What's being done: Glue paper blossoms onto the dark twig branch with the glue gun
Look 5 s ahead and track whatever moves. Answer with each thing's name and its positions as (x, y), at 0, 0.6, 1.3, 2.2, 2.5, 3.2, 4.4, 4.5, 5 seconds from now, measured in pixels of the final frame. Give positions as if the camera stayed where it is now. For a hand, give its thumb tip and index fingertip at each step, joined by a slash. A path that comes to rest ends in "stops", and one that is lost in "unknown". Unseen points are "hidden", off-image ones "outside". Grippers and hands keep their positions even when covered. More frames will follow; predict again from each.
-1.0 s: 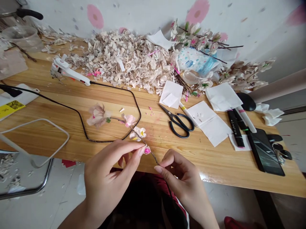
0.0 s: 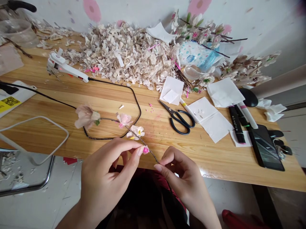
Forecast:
dark twig with paper blossoms: (143, 142) (143, 145) (151, 134) (166, 141) (167, 144) (172, 145) (170, 145) (167, 145) (159, 145)
left hand: (138, 149)/(142, 150) (138, 150)/(142, 152) (145, 153)/(151, 152) (149, 161)/(155, 163) (149, 164)/(155, 166) (146, 165)/(154, 168) (150, 168)/(155, 172) (151, 169)/(155, 174) (153, 168)/(155, 175)
right hand: (155, 163)/(163, 170) (156, 163)/(163, 171) (154, 161)/(162, 164) (172, 162)/(165, 158) (171, 163)/(165, 159) (172, 165)/(167, 162) (174, 161)/(165, 157) (172, 159)/(165, 156) (176, 154)/(175, 153)

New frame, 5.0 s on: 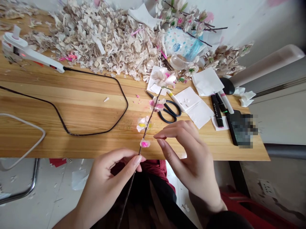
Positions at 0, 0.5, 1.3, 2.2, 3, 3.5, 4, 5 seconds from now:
dark twig with paper blossoms: (144, 135) (147, 136) (151, 136) (150, 138) (145, 137) (146, 137) (150, 140) (210, 106)
left hand: (139, 157)/(141, 164) (140, 158)/(143, 166) (140, 157)/(143, 167) (141, 160)/(144, 170) (140, 157)/(141, 169) (142, 159)/(141, 172) (145, 158)/(143, 178) (172, 139)/(170, 136)
right hand: (160, 141)/(158, 140) (156, 146)/(152, 145) (155, 146)/(155, 148) (155, 148)/(150, 148) (157, 145)/(156, 145) (155, 146)/(153, 145) (147, 149)/(153, 153) (203, 127)/(194, 133)

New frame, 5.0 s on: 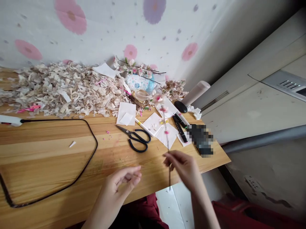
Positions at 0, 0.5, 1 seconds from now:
dark twig with paper blossoms: (166, 134) (172, 132) (165, 121)
left hand: (139, 176)/(141, 170) (121, 181)/(119, 194) (122, 183)/(118, 197)
right hand: (165, 154)/(162, 160) (174, 134)/(174, 136) (150, 129)/(149, 130)

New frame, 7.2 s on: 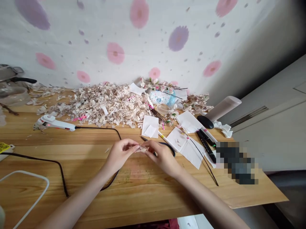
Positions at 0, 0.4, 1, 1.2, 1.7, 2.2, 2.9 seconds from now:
cream paper petal piece: (144, 149) (148, 146) (150, 142) (151, 141) (143, 148) stops
crumpled whitish paper scrap: (140, 149) (141, 151) (136, 143) (131, 137) (128, 128) stops
left hand: (139, 145)/(139, 146) (141, 151)/(141, 150) (136, 142)/(135, 142) (130, 136)/(130, 135) (141, 149)/(141, 152) (142, 150)/(140, 153) (143, 150)/(141, 149)
right hand: (143, 152)/(141, 149) (147, 144)/(148, 150) (152, 143)/(151, 144) (151, 140)/(153, 144) (145, 148)/(143, 148) (143, 156)/(145, 154) (143, 155)/(146, 156)

